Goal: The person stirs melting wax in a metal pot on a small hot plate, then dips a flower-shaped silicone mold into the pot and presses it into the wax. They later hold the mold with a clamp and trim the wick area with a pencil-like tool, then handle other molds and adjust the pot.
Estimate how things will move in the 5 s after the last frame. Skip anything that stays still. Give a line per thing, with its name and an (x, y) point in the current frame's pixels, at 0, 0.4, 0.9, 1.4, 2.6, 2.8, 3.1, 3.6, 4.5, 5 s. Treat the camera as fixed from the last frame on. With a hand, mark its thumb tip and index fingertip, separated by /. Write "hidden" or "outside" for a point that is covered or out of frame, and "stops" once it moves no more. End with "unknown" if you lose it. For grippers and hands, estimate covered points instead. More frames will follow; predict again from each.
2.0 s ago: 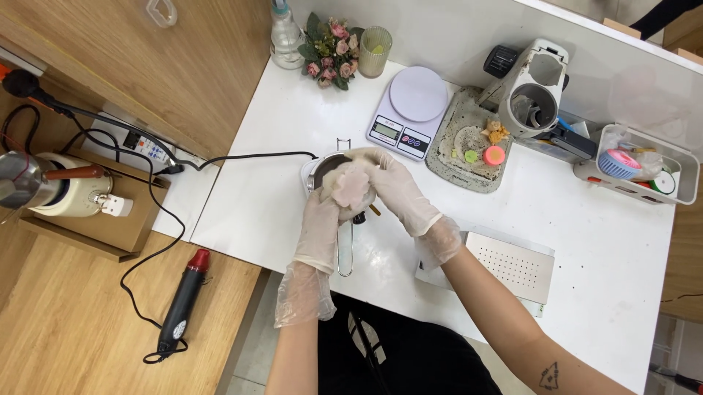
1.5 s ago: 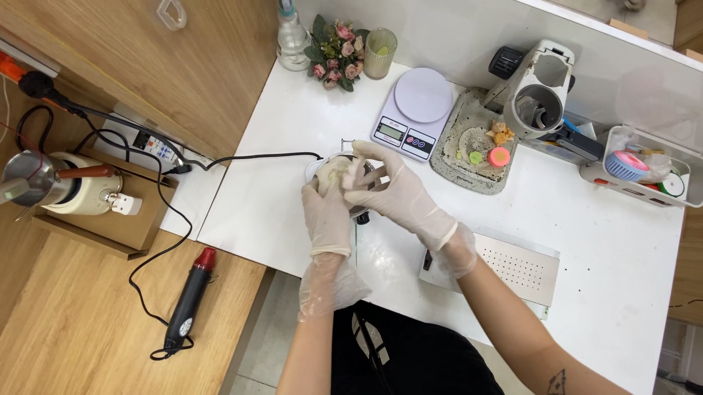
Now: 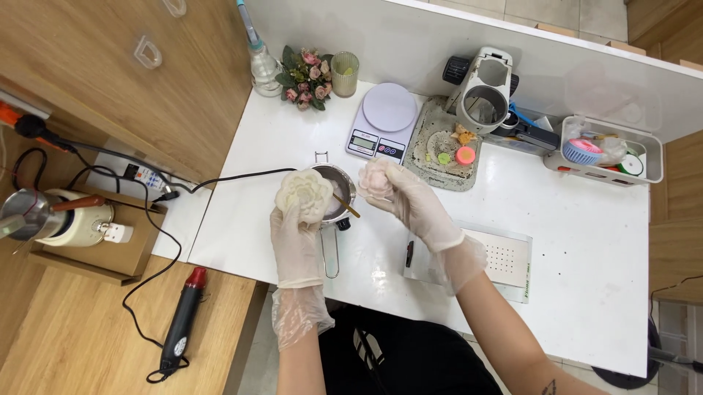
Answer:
translucent flower-shaped silicone mold: (304, 195) (281, 218) (268, 247) (273, 257) (314, 186) (317, 192) (327, 210) (325, 215) (322, 169) (304, 182)
pale pink wax flower: (375, 180) (331, 192) (329, 204) stops
long gold spoon: (343, 203) (343, 203) (343, 203) (337, 189) hidden hidden hidden (349, 200) stops
left hand: (293, 203)/(294, 192) (280, 235)/(269, 210) (278, 272)/(252, 229) (253, 270)/(267, 233) (306, 190)/(297, 166) (325, 198)/(307, 186) (322, 205)/(302, 200) (327, 200)/(326, 195) (333, 175)/(324, 161) (304, 172)/(302, 160)
right hand: (391, 167)/(373, 159) (330, 177)/(328, 180) (337, 187)/(335, 180) (336, 203)/(338, 195) (346, 184)/(338, 193) (339, 184)/(339, 187) (337, 191)/(336, 188) (331, 188)/(324, 194) (331, 175)/(328, 164) (335, 177)/(329, 172)

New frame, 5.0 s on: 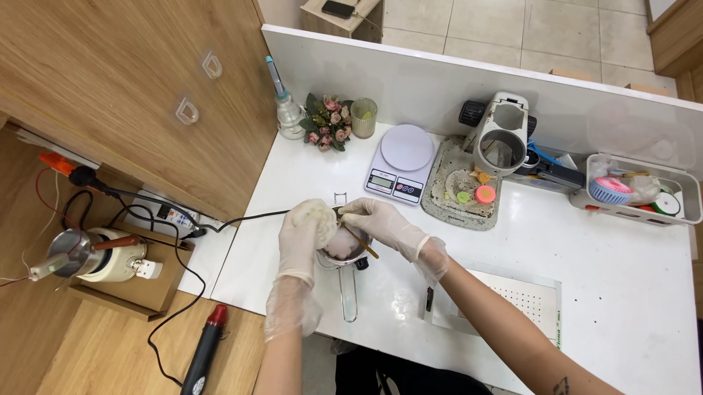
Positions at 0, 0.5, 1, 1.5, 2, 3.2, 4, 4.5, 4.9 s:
translucent flower-shaped silicone mold: (316, 223) (324, 233) (337, 233) (347, 218) (343, 225) (349, 228) (343, 221) (330, 223) (335, 226)
left hand: (316, 214)/(315, 202) (300, 213)/(323, 209) (316, 210)/(324, 215) (350, 238)/(349, 226) (318, 220)/(327, 219) (319, 220)/(340, 212) (308, 211)/(325, 210) (294, 205)/(329, 207) (326, 204)/(333, 217)
right hand: (347, 219)/(341, 213) (331, 221)/(332, 205) (338, 215)/(333, 215) (359, 208)/(357, 204) (350, 227)/(361, 206) (364, 201)/(346, 206) (362, 190)/(341, 200) (353, 196)/(329, 205) (343, 218)/(336, 225)

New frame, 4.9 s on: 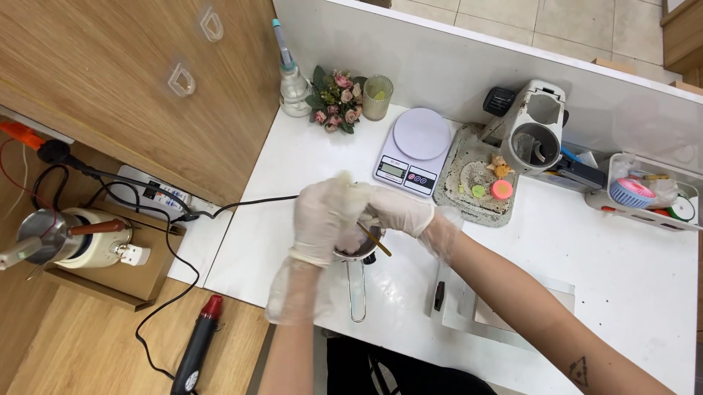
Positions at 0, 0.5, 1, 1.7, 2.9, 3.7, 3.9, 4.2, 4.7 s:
translucent flower-shaped silicone mold: (348, 201) (366, 198) (350, 198) (308, 257) hidden (313, 260) (337, 226) (332, 184) (332, 183)
pale pink wax flower: (351, 239) (351, 239) (351, 239) (351, 239) (391, 200) (343, 216) stops
small metal pot with wire handle: (353, 232) (353, 232) (366, 217) (421, 226) (381, 189) (334, 206) stops
long gold spoon: (372, 238) (372, 238) (372, 238) (372, 238) (391, 189) (346, 195) stops
left hand: (345, 176)/(348, 191) (390, 205)/(384, 206) (343, 180)/(344, 187) (273, 230)/(294, 231) unknown
right hand: (356, 193)/(347, 200) (354, 215)/(350, 203) (362, 186)/(353, 194) (426, 207)/(449, 176) (384, 232)/(383, 242) (381, 248)/(379, 235) (344, 238)/(337, 213) (347, 197)/(337, 164) (340, 202)/(326, 176)

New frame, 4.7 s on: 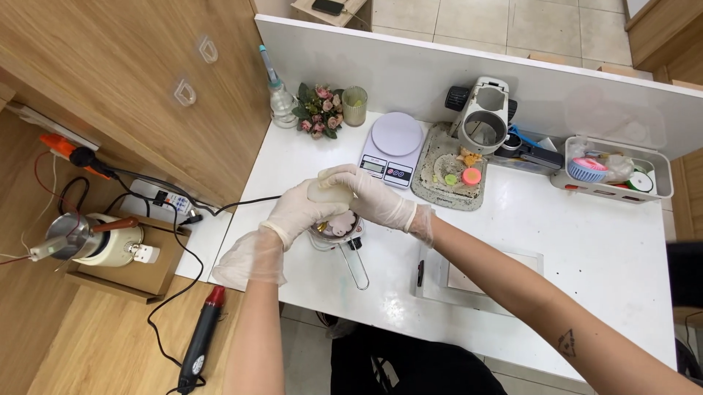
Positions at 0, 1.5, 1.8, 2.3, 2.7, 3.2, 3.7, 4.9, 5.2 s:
translucent flower-shaped silicone mold: (330, 193) (335, 202) (345, 201) (321, 200) (323, 204) (320, 207) (313, 214) (326, 204) (322, 218)
left hand: (346, 207)/(337, 190) (345, 200)/(318, 187) (343, 194)/(317, 184) (285, 183)/(319, 179) (301, 184)/(319, 179) (328, 207)/(320, 188) (332, 227)/(322, 200) (329, 216)/(322, 187) (311, 209)/(323, 196)
right hand: (338, 210)/(323, 186) (397, 186)/(385, 181) (439, 205)/(423, 197) (431, 217)/(414, 210) (357, 210)/(348, 204) (339, 200)/(339, 199) (340, 208)/(338, 208) (333, 210)/(328, 194) (339, 208)/(333, 195)

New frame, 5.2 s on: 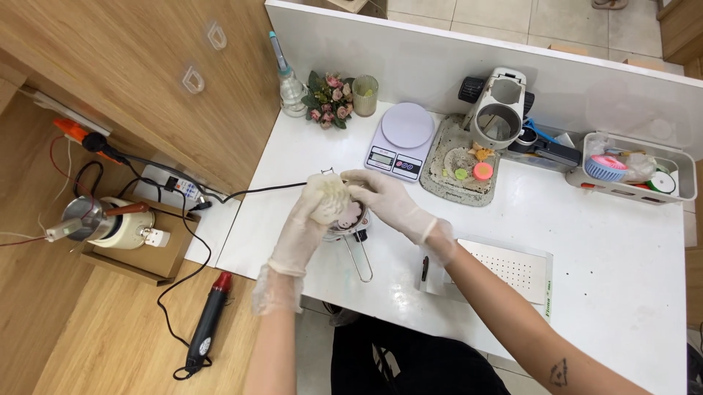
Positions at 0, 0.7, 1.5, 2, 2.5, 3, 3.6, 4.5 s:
translucent flower-shaped silicone mold: (328, 199) (333, 237) (445, 180) (454, 130) (450, 141) (460, 140) stops
left hand: (318, 192)/(331, 179) (263, 238)/(340, 204) (391, 315)/(318, 269) unknown
right hand: (347, 192)/(342, 179) (358, 281)/(370, 200) (437, 183)/(438, 168) (446, 140)/(456, 109) (431, 146)/(447, 124) (366, 279)/(358, 262) (337, 376)/(341, 363) (366, 155)/(372, 154)

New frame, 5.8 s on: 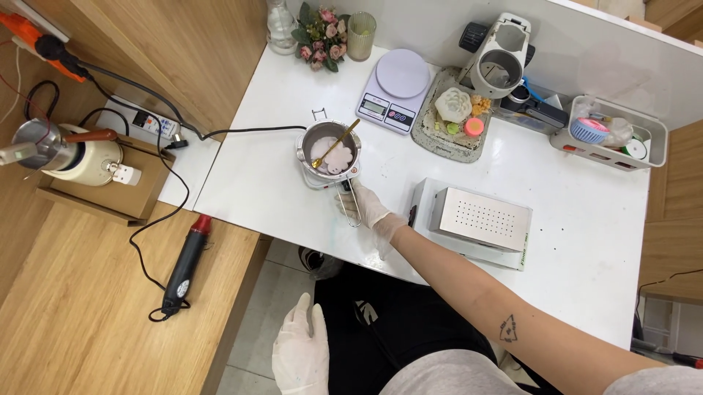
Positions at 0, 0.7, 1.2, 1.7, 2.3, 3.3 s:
right hand: (353, 175)/(340, 190) (374, 212)/(361, 216) (475, 179)/(455, 184) (421, 192)/(404, 200) (355, 229)/(344, 241) (329, 272)/(324, 285)

